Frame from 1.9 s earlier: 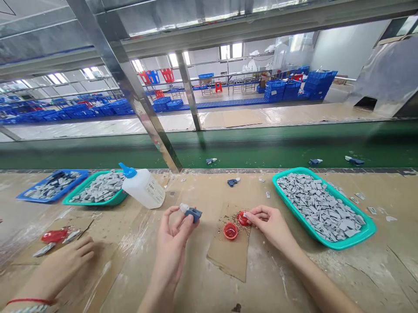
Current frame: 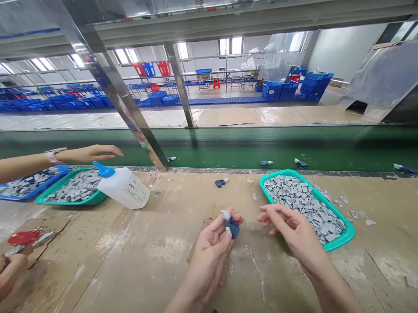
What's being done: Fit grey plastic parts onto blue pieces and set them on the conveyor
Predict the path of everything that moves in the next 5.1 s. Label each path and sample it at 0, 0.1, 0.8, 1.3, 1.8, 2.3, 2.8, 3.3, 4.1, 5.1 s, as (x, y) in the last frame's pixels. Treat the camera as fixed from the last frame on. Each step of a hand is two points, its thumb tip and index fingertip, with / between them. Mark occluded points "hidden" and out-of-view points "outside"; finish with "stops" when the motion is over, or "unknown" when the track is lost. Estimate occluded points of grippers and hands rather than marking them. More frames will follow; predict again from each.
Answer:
blue piece with grey tip: (231, 224) (231, 224) (212, 180) (223, 159) (207, 162) (207, 162) (207, 162) (207, 162) (207, 162) hidden
blue piece with grey tip: (266, 163) (266, 163) (266, 163) (266, 163) (236, 155) (173, 224) (180, 242) (202, 240) (218, 217) (213, 145)
blue piece with grey tip: (301, 163) (301, 163) (301, 163) (301, 163) (301, 163) (301, 163) (301, 163) (301, 163) (301, 163) (208, 158)
small grey plastic part: hidden hidden hidden hidden (264, 197) (236, 213) (228, 218) (221, 236) (222, 224) hidden
left hand: (233, 229)/(233, 209) (232, 230)/(233, 210) (216, 186)/(215, 174) (222, 162)/(226, 154) (231, 162)/(236, 159) (185, 228)/(178, 218) (197, 247)/(184, 240) (218, 244)/(206, 237) (222, 225)/(221, 211) (208, 157)/(205, 160)
right hand: (268, 210)/(259, 212) (282, 203)/(275, 204) (286, 200)/(282, 196) (277, 188)/(275, 194) (276, 200)/(264, 201) (236, 212)/(238, 217) (228, 215)/(232, 221) (224, 233)/(227, 239) (233, 221)/(232, 231) (285, 188)/(283, 189)

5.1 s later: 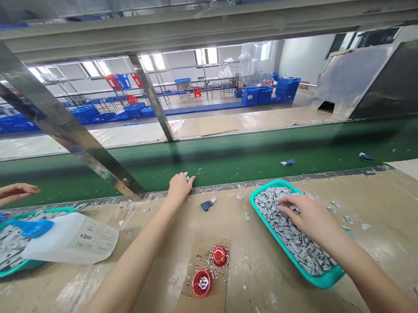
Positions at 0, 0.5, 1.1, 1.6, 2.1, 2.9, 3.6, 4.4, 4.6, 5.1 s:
blue piece with grey tip: (187, 177) (66, 274) (66, 274) (66, 274) (66, 274) hidden hidden hidden hidden hidden
blue piece with grey tip: (186, 184) (166, 185) outside outside outside (203, 188) (141, 197) stops
blue piece with grey tip: (288, 163) (288, 163) (288, 163) (288, 163) (288, 163) (288, 163) (221, 169) outside outside outside
small grey plastic part: hidden (270, 213) (221, 266) (219, 295) outside hidden hidden hidden hidden hidden
small grey plastic part: hidden hidden hidden hidden hidden hidden (277, 219) (222, 263) (219, 269) (221, 288)
left hand: (192, 178)/(188, 181) (188, 185)/(188, 179) (169, 304)/(167, 279) outside/(192, 304) outside/(209, 304) (200, 191)/(208, 182) (225, 173)/(224, 168) (179, 282)/(172, 261) outside/(155, 305) outside/(181, 306)
right hand: (280, 207)/(278, 206) (271, 215)/(273, 220) (220, 266)/(225, 269) (222, 299)/(226, 296) outside/(229, 309) (279, 223)/(279, 225) (279, 215)/(275, 217) (220, 262)/(226, 264) (215, 268)/(222, 271) (222, 290)/(226, 293)

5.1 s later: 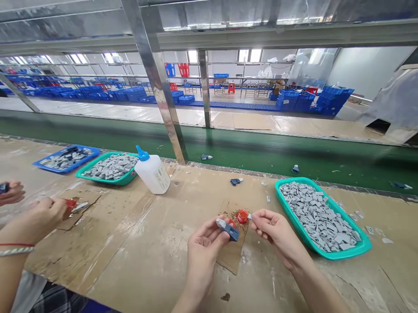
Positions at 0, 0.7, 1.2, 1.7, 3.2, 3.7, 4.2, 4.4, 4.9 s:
blue piece with grey tip: (228, 229) (249, 224) (244, 174) (248, 152) (223, 151) stops
blue piece with grey tip: (295, 169) (295, 169) (295, 169) (295, 169) (244, 222) (257, 236) (258, 179) (240, 159) (245, 150)
small grey plastic part: (250, 217) (244, 230) (230, 182) hidden hidden hidden hidden hidden hidden
small grey plastic part: hidden hidden hidden (297, 190) (250, 226) (244, 237) (223, 189) hidden hidden
left hand: (229, 230)/(223, 217) (245, 235)/(239, 218) (235, 187)/(233, 171) (240, 159)/(248, 151) (235, 228)/(230, 221) (243, 239)/(240, 231) (227, 193)/(227, 178) (222, 168)/(226, 158) (237, 160)/(239, 155)
right hand: (252, 215)/(251, 222) (247, 229)/(251, 229) (299, 196)/(295, 194) (302, 191)/(299, 193) (254, 224)/(255, 232) (245, 233)/(254, 236) (293, 201)/(289, 200) (295, 200)/(295, 200) (294, 190)/(288, 193)

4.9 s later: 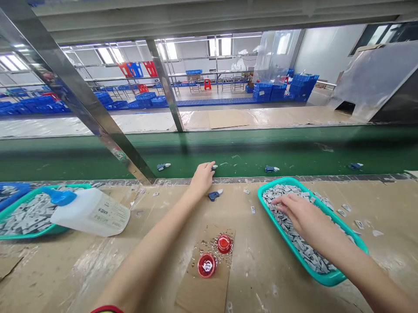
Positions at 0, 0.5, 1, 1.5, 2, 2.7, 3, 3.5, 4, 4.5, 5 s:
blue piece with grey tip: (214, 168) (180, 193) (180, 193) (180, 193) (180, 193) (180, 193) (180, 193) hidden hidden hidden hidden
blue piece with grey tip: (215, 195) (207, 198) (182, 266) (209, 268) (194, 274) (221, 281) (226, 275) (202, 217) (208, 169) (194, 170) (194, 170)
blue piece with grey tip: (272, 169) (272, 169) (272, 169) (272, 169) (272, 169) (272, 169) (272, 169) (272, 169) (272, 169) (188, 172) (128, 273)
small grey plastic part: (272, 203) (230, 241) (226, 248) (232, 275) (250, 258) (226, 301) (228, 293) (200, 227) hidden hidden hidden
small grey plastic part: hidden hidden hidden hidden hidden hidden hidden hidden hidden (287, 192) (254, 226)
left hand: (214, 173)/(216, 165) (205, 203)/(212, 203) (182, 281)/(179, 266) (206, 286)/(207, 267) (194, 294)/(194, 268) (223, 307)/(213, 284) (225, 299)/(219, 279) (201, 226)/(205, 210) (208, 171)/(213, 161) (181, 175)/(185, 171) (167, 236)/(163, 224)
right hand: (282, 206)/(275, 208) (231, 241)/(234, 246) (224, 245)/(231, 251) (234, 273)/(240, 279) (253, 256)/(257, 267) (225, 290)/(235, 295) (227, 289)/(228, 289) (257, 251)/(245, 250) (303, 210)/(297, 207) (286, 197)/(289, 198) (259, 229)/(257, 229)

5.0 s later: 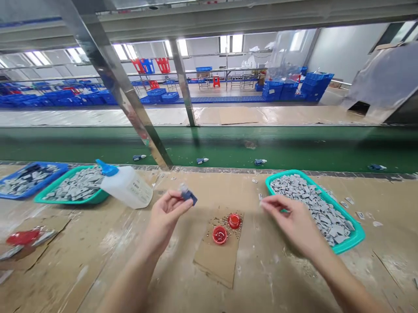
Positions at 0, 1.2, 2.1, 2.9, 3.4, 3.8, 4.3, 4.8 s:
blue piece with grey tip: (188, 195) (216, 248) (238, 225) (213, 156) (187, 160) stops
blue piece with grey tip: (260, 162) (260, 162) (260, 162) (214, 161) (194, 160) (180, 212) (192, 249) (212, 248)
small grey plastic part: (261, 202) (230, 243) (236, 225) hidden hidden hidden hidden hidden
small grey plastic part: hidden hidden hidden hidden hidden (253, 214) (234, 222) (236, 224)
left hand: (191, 201)/(187, 194) (226, 250)/(220, 238) (243, 234)/(241, 217) (211, 159)/(216, 153) (195, 165)/(199, 149) (187, 219)/(178, 202) (196, 252)/(188, 237) (216, 251)/(205, 238)
right hand: (265, 203)/(263, 205) (230, 243)/(236, 246) (252, 223)/(248, 235) (291, 187)/(286, 185) (286, 185)/(283, 186) (256, 216)/(255, 220) (234, 220)/(238, 225) (237, 224)/(239, 229)

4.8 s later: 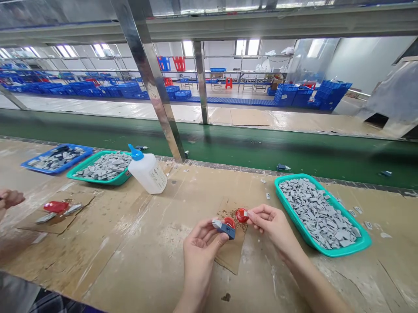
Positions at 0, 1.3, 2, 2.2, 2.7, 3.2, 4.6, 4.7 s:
blue piece with grey tip: (225, 229) (247, 176) (259, 152) (201, 144) stops
blue piece with grey tip: (283, 167) (283, 167) (246, 178) (235, 181) (202, 191) (207, 209) (243, 204) (248, 199)
small grey plastic part: (246, 213) (238, 179) hidden hidden hidden hidden hidden hidden
small grey plastic part: hidden hidden hidden (293, 201) (246, 209) (242, 211) (241, 211) (244, 208)
left hand: (228, 232)/(217, 221) (238, 181)/(243, 173) (252, 158)/(249, 155) (251, 160)/(252, 159) (202, 199)/(198, 193) (209, 215)/(202, 208) (247, 219)/(244, 203) (244, 212)/(242, 196)
right hand: (248, 213)/(248, 218) (298, 191)/(296, 191) (311, 186)/(306, 184) (300, 201)/(295, 204) (248, 208)/(248, 213) (243, 209)/(243, 215) (249, 213)/(249, 216) (267, 201)/(261, 206)

